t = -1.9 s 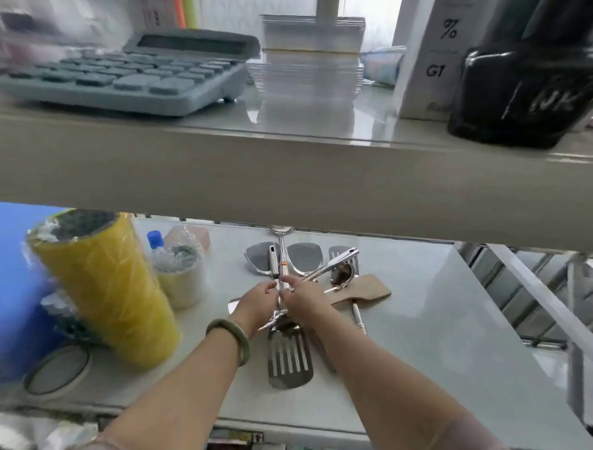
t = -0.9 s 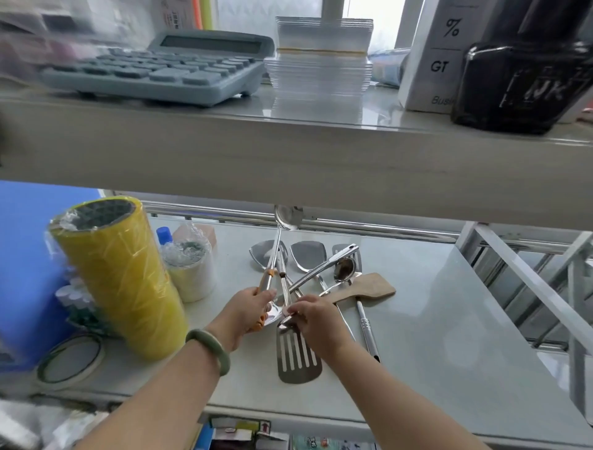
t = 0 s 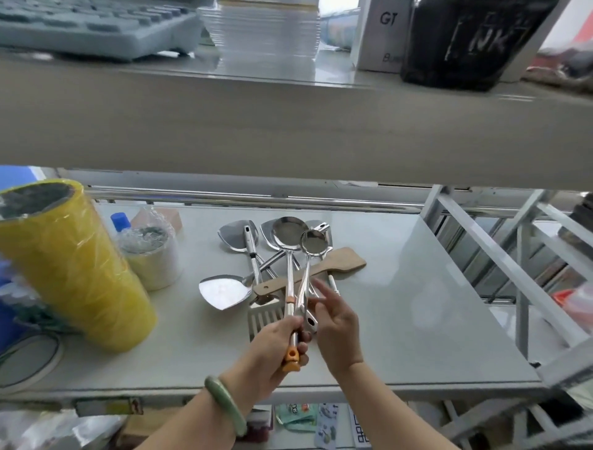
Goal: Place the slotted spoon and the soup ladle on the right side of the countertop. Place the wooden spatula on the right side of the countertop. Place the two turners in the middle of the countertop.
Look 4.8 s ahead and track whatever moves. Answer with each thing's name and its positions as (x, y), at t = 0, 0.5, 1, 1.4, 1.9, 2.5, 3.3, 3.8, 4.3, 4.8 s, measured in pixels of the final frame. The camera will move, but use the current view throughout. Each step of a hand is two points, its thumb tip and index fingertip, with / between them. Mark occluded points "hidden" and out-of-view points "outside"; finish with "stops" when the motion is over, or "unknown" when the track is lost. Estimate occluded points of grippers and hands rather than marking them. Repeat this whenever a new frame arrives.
large steel ladle with orange-trimmed handle: (290, 286) (370, 285) (438, 284) (432, 283) (422, 283) stops
small steel ladle: (307, 276) (375, 280) (444, 273) (438, 271) stops
wooden spatula: (315, 270) (315, 270) (315, 270) (315, 269) (312, 253) (431, 255) (452, 284) (459, 295) stops
slotted steel turner with rounded head: (258, 278) (258, 278) (258, 278) (258, 278) (258, 278) (258, 278) (266, 289) (249, 262) (250, 249) (301, 300)
slotted steel turner with square head: (332, 281) (332, 281) (332, 281) (332, 281) (332, 281) (332, 281) (332, 281) (328, 273) (343, 281) (343, 277)
left hand: (304, 317)/(310, 327) (383, 329)/(380, 344) (304, 299)/(311, 300) (282, 281)/(276, 267) (291, 274)/(279, 265) (356, 296)/(357, 274) (251, 284)/(271, 273) (236, 259)/(244, 258) (265, 233)/(268, 238) (301, 271)/(304, 279)
right hand: (317, 300)/(306, 281) (364, 299)/(361, 292) (440, 302)/(447, 281) (432, 303)/(440, 284) (420, 276)/(438, 258) (439, 272)/(426, 270) (458, 289)/(460, 284) (323, 280)/(319, 261) (341, 288)/(347, 286) (340, 285)/(335, 285)

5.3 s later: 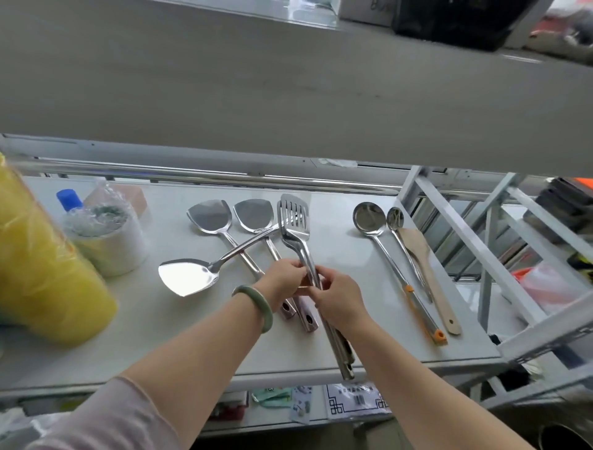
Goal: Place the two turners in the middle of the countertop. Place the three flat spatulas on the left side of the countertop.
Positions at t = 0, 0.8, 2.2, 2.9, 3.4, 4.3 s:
large steel ladle with orange-trimmed handle: (396, 270) (396, 270) (396, 270) (396, 270) (396, 270) (408, 265)
slotted steel turner with rounded head: (314, 283) (364, 270) (388, 280) stops
slotted steel turner with square head: (311, 264) (368, 265) (380, 275) stops
flat steel spatula: (236, 251) (235, 251) (295, 257) (298, 255) (341, 268) (373, 265)
flat steel spatula: (247, 260) (247, 260) (244, 260) (272, 257) (329, 262) (380, 258)
flat steel spatula: (276, 257) (276, 257) (276, 257) (290, 259) (329, 265) (365, 261)
left hand: (306, 271)/(320, 274) (222, 267)/(223, 241) (276, 268)/(247, 271) (292, 284)/(264, 262) (324, 283)/(305, 264) (389, 288)/(355, 259)
right hand: (308, 286)/(302, 273) (368, 275)/(370, 270) (304, 277)/(298, 278) (301, 286)/(305, 271) (382, 274)/(389, 254) (421, 284)/(419, 267)

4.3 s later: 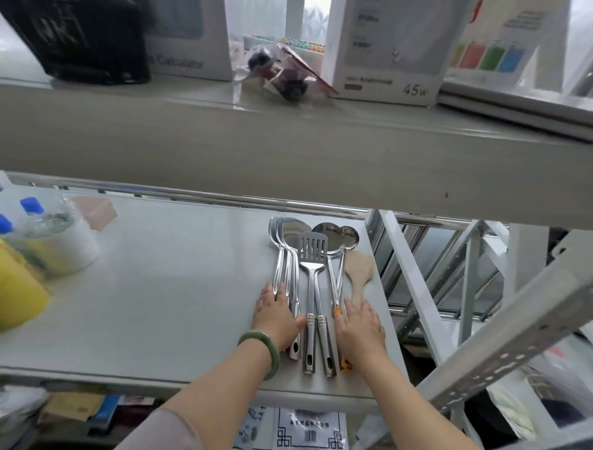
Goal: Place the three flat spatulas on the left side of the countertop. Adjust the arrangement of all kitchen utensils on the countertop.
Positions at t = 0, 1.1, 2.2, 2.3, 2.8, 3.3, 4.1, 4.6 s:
flat steel spatula: (296, 286) (268, 280) (128, 267) (138, 263) (184, 265) (182, 271) stops
flat steel spatula: (278, 276) (254, 281) (116, 269) (117, 268) (119, 268) (120, 267) (111, 267) (111, 267)
flat steel spatula: (288, 281) (259, 283) (114, 274) (118, 271) (123, 270) (132, 268) (141, 262) (145, 273)
left hand: (305, 310)/(279, 278) (251, 317)/(252, 318) (99, 305)/(103, 306) (98, 304)/(104, 305) (99, 303)/(100, 296) (105, 296)/(100, 291) (134, 283)/(133, 263) (290, 343)/(289, 328)
right hand: (338, 309)/(347, 293) (264, 312)/(270, 290) (111, 295)/(119, 276) (118, 291)/(134, 272) (164, 296)/(173, 283) (113, 296)/(126, 292) (194, 289)/(201, 271) (323, 330)/(320, 313)

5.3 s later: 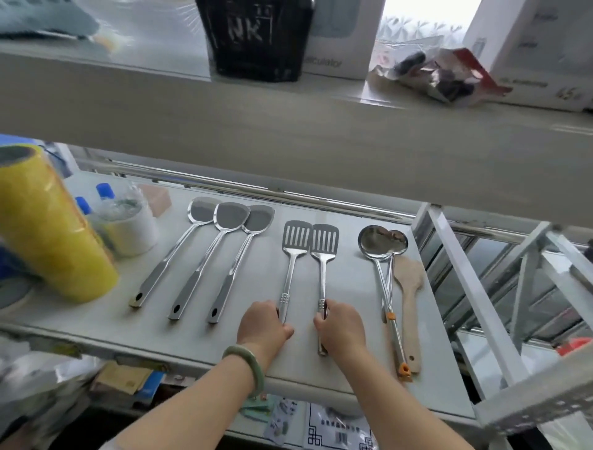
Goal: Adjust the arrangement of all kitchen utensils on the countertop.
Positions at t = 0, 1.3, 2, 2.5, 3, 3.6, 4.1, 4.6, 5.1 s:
large steel ladle with orange-trimmed handle: (385, 295) (380, 293) (342, 287) (344, 282) (352, 286) stops
small steel ladle: (390, 274) (390, 274) (390, 274) (386, 273) (388, 295) (385, 301) stops
slotted steel turner with rounded head: (322, 286) (309, 272) stops
slotted steel turner with square head: (288, 281) (274, 265) stops
flat steel spatula: (171, 253) (171, 253) (171, 253) (171, 253) (171, 253) (171, 253) (170, 251) (163, 252) (159, 251)
left hand: (289, 323)/(275, 319) (380, 342)/(371, 330) (347, 332)/(338, 313) (351, 333)/(338, 302) (361, 340)/(347, 306) (162, 295)/(162, 281) (156, 288)/(143, 276) (141, 289)/(134, 280) (138, 288)/(131, 280)
right hand: (319, 313)/(321, 313) (379, 326)/(381, 326) (408, 326)/(413, 322) (363, 316)/(372, 296) (378, 343)/(379, 320) (270, 304)/(270, 282) (165, 294)/(193, 287) (171, 288)/(195, 287) (167, 292)/(200, 276)

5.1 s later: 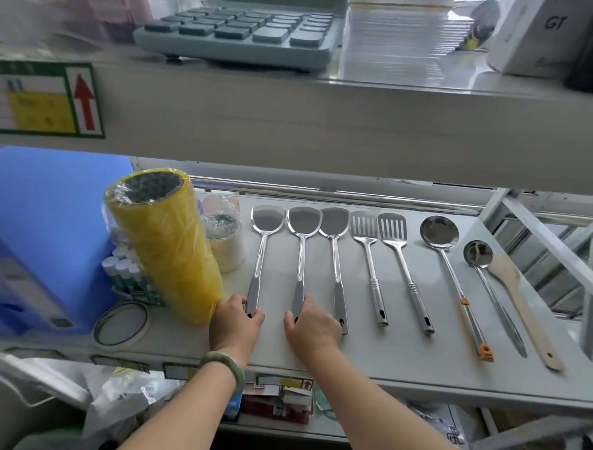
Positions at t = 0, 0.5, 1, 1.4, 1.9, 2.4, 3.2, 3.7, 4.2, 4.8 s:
large steel ladle with orange-trimmed handle: (457, 285) (457, 285) (457, 285) (457, 285) (457, 285) (457, 285) (461, 286) (474, 290) stops
small steel ladle: (495, 296) (495, 296) (495, 296) (495, 296) (495, 296) (495, 296) (506, 294) (523, 304) (523, 304) (519, 301)
wooden spatula: (524, 308) (524, 308) (524, 308) (524, 308) (524, 308) (524, 308) (524, 308) (538, 308) (554, 315) (571, 320)
slotted steel turner with rounded head: (408, 273) (408, 273) (408, 273) (408, 273) (408, 273) (425, 281) (439, 283) stops
slotted steel turner with square head: (372, 267) (372, 267) (384, 271) (390, 272) (398, 275) (396, 274) (401, 277) stops
flat steel spatula: (337, 269) (337, 269) (343, 273) (345, 274) stops
left hand: (258, 305)/(244, 297) (337, 307)/(323, 290) (358, 319)/(341, 322) (359, 319)/(342, 324) (387, 307)/(373, 284) (407, 322)/(393, 320) (509, 343)/(479, 322) (523, 353)/(498, 328) (524, 350)/(497, 314) (520, 354)/(497, 315)
right hand: (290, 307)/(311, 287) (373, 305)/(381, 285) (389, 308)/(392, 290) (390, 308)/(396, 289) (423, 306)/(434, 295) (438, 316)/(442, 316) (519, 326)/(513, 324) (538, 324)/(536, 320) (567, 348)/(569, 335) (529, 333)/(522, 316)

